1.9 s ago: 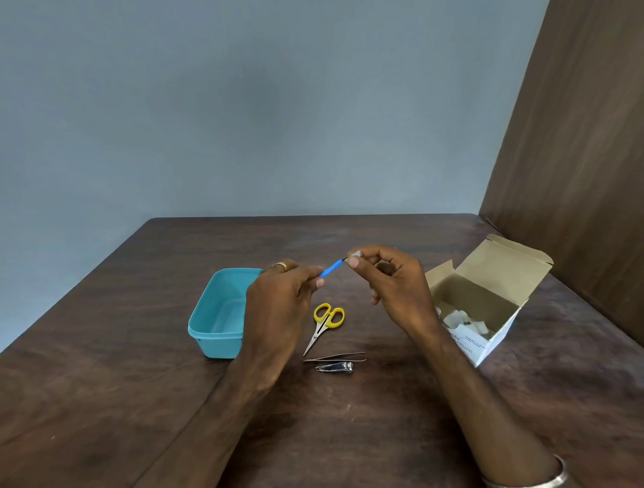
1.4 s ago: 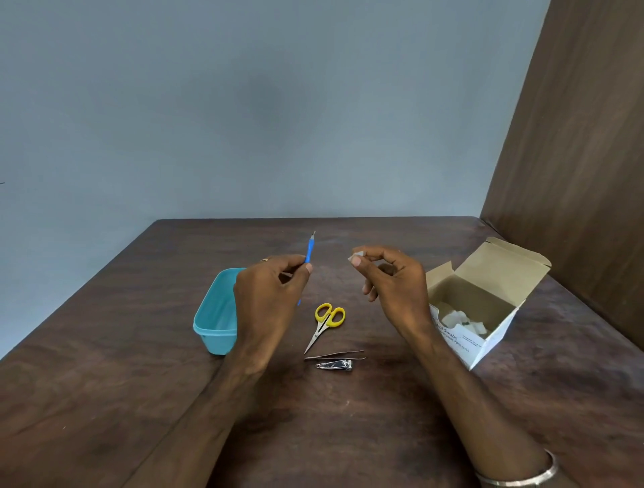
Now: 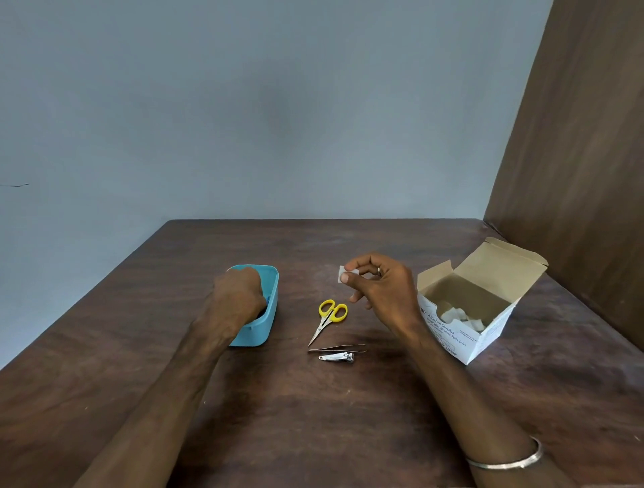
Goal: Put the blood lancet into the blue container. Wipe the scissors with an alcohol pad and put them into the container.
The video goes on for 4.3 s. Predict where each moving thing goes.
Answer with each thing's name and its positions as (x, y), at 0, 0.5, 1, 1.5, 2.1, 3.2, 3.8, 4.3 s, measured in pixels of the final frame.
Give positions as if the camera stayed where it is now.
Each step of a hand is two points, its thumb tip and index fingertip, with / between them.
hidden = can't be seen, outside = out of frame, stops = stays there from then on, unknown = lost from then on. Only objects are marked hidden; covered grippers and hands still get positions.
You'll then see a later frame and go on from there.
yellow-handled scissors: (327, 319) (327, 319) (331, 317) (343, 305) (351, 285) (354, 299) (350, 290) (334, 281)
small white alcohol pad: (344, 273) (346, 272) (349, 274) (348, 286) (352, 268) (348, 271) (349, 271) (359, 259)
left hand: (259, 298)/(251, 300) (293, 261)/(292, 269) (319, 307)/(324, 299) (329, 302)/(334, 294) (335, 279)/(338, 286) (352, 295)/(351, 286) (346, 273)/(345, 289) (322, 265)/(322, 281)
right hand: (342, 273)/(347, 270) (343, 272)/(349, 270) (347, 273)/(349, 272) (344, 283)/(345, 285) (357, 272)/(351, 270) (350, 267)/(346, 271) (344, 270)/(343, 270) (361, 257)/(360, 256)

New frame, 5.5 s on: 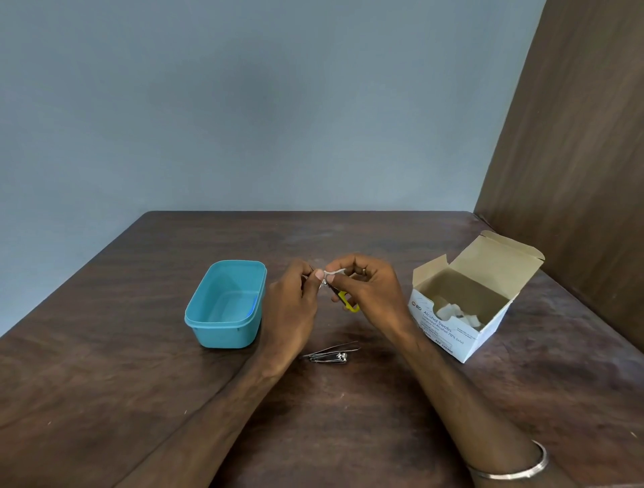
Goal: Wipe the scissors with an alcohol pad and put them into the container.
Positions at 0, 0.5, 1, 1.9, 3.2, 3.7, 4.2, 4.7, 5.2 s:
yellow-handled scissors: (331, 286) (330, 284) (327, 283) (324, 277) (314, 270) (315, 282) stops
small white alcohol pad: (333, 273) (340, 265) (340, 264) (341, 260) (337, 260) (334, 263) (327, 284) (327, 289) (335, 285)
left hand: (321, 268)/(316, 284) (322, 268)/(317, 284) (319, 267)/(316, 281) (309, 262)/(314, 278) (325, 266)/(325, 277) (311, 266)/(316, 282) (316, 263)/(318, 278) stops
right hand: (326, 272)/(329, 270) (334, 264)/(335, 261) (335, 262)/(336, 258) (341, 262)/(343, 255) (336, 264)/(338, 257) (336, 262)/(333, 256) (328, 281)/(326, 276) (329, 287)/(326, 290) (337, 280)/(335, 285)

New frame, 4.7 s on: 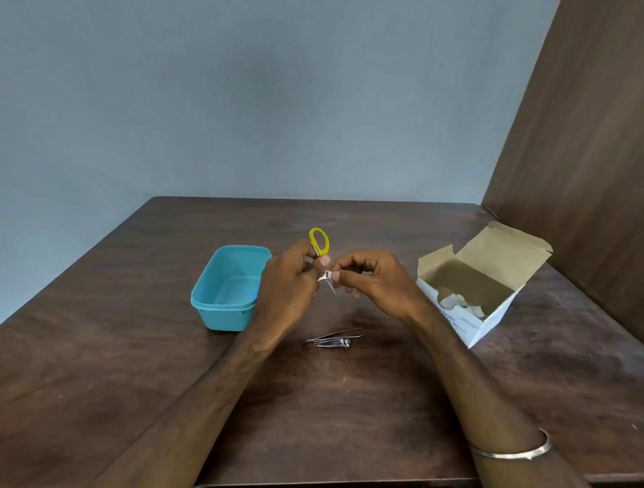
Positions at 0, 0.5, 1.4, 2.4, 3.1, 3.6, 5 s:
yellow-handled scissors: (325, 268) (321, 266) (311, 251) (311, 252) (310, 254) (323, 264) (322, 266)
small white alcohol pad: (331, 276) (340, 272) (327, 261) (329, 270) (348, 268) (327, 257) (324, 262)
left hand: (325, 253)/(320, 263) (323, 249)/(318, 261) (310, 235)/(309, 244) (309, 235)/(306, 245) (297, 230)/(301, 243) (311, 238)/(311, 252) (313, 241)/(313, 258)
right hand: (333, 273)/(331, 276) (342, 268)/(339, 272) (330, 262)/(325, 258) (327, 265)/(323, 268) (344, 265)/(342, 266) (329, 257)/(325, 254) (322, 259)/(317, 260)

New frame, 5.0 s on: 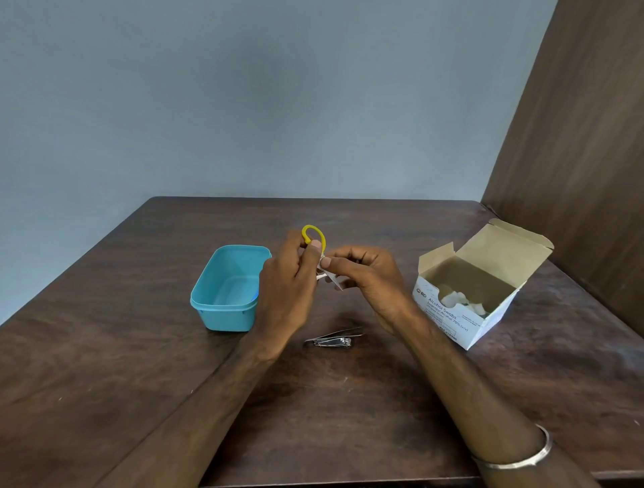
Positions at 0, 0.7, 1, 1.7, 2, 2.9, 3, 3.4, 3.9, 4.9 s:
yellow-handled scissors: (322, 265) (318, 261) (327, 254) (325, 249) (327, 261) (329, 270) (325, 268) (321, 266) (321, 265) (318, 270)
small white alcohol pad: (324, 261) (320, 262) (334, 255) (374, 225) (326, 245) (326, 262) (324, 265) (324, 270) (322, 265) (331, 259)
left hand: (313, 240)/(314, 257) (311, 238)/(311, 254) (321, 237)/(317, 235) (298, 228)/(301, 222) (310, 237)/(311, 219) (320, 241)/(316, 239) (313, 239)/(310, 237) (308, 238)/(306, 234) (310, 237)/(308, 235) (308, 229)/(306, 222)
right hand: (322, 259)/(317, 259) (321, 261)/(315, 263) (333, 250)/(326, 253) (378, 222)/(378, 221) (328, 247)/(330, 238) (326, 252)/(327, 255) (324, 257)/(325, 259) (321, 263)/(322, 264) (319, 262)/(330, 241) (330, 261)/(335, 250)

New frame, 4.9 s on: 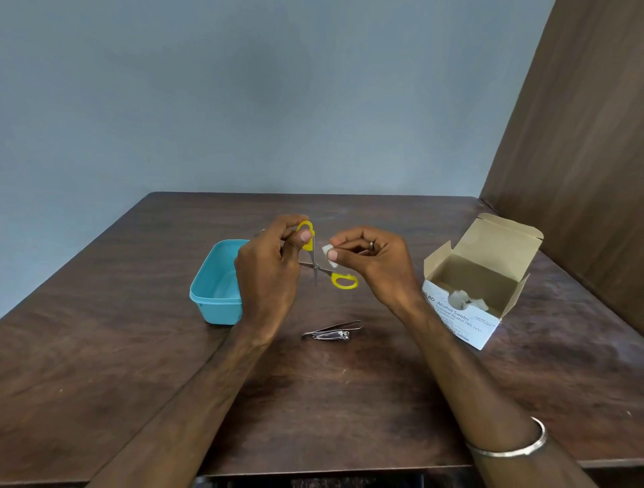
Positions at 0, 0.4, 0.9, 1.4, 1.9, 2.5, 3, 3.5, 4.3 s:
yellow-handled scissors: (316, 264) (314, 268) (316, 275) (314, 280) (313, 279) (325, 281) (343, 273) (350, 267) (301, 228)
small white alcohol pad: (329, 254) (319, 274) (318, 283) (328, 295) (331, 296) (329, 257) (342, 238) (334, 245) (336, 251)
left hand: (306, 223)/(305, 216) (309, 230)/(306, 226) (312, 236)/(310, 235) (307, 244)/(310, 241) (311, 244)/(308, 240) (318, 239)/(320, 231) (319, 247)/(329, 230) (344, 269)/(354, 257) (307, 222)/(311, 234)
right hand: (328, 255)/(333, 244) (322, 274)/(318, 267) (320, 283)/(320, 260) (330, 297)/(332, 267) (331, 297)/(335, 271) (330, 256)/(339, 235) (340, 242)/(353, 224) (337, 238)/(347, 235) (325, 256)/(338, 223)

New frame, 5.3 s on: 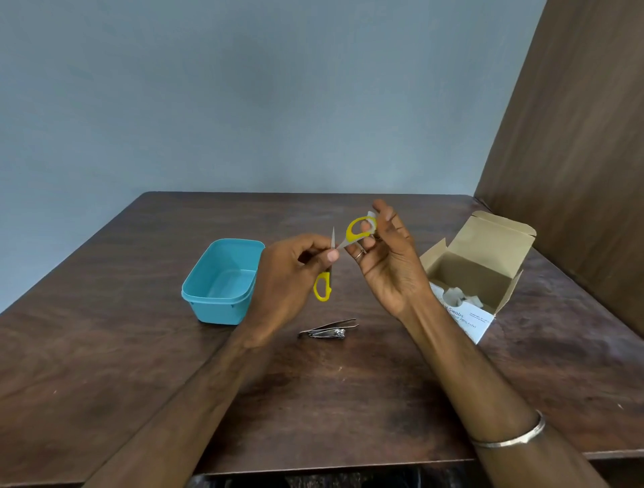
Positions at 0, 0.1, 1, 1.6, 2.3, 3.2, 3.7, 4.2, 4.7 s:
yellow-handled scissors: (335, 252) (332, 252) (332, 254) (331, 250) (327, 258) (310, 227) (307, 234) stops
small white alcohol pad: (371, 218) (364, 215) (350, 227) (350, 225) (341, 267) (347, 246) (328, 247) (329, 253) (321, 269)
left hand: (334, 251)/(336, 256) (330, 250)/(333, 259) (328, 252)/(331, 257) (328, 252)/(324, 250) (297, 249)/(316, 245) (298, 227)/(300, 224) (306, 235)/(303, 235) (301, 240)/(303, 241) (302, 239)/(304, 240)
right hand: (374, 215)/(371, 208) (365, 219)/(360, 208) (346, 230)/(356, 214) (344, 229)/(353, 228) (333, 269)/(330, 266) (347, 242)/(337, 238) (328, 244)/(327, 245) (326, 246)/(327, 249) (318, 264)/(314, 272)

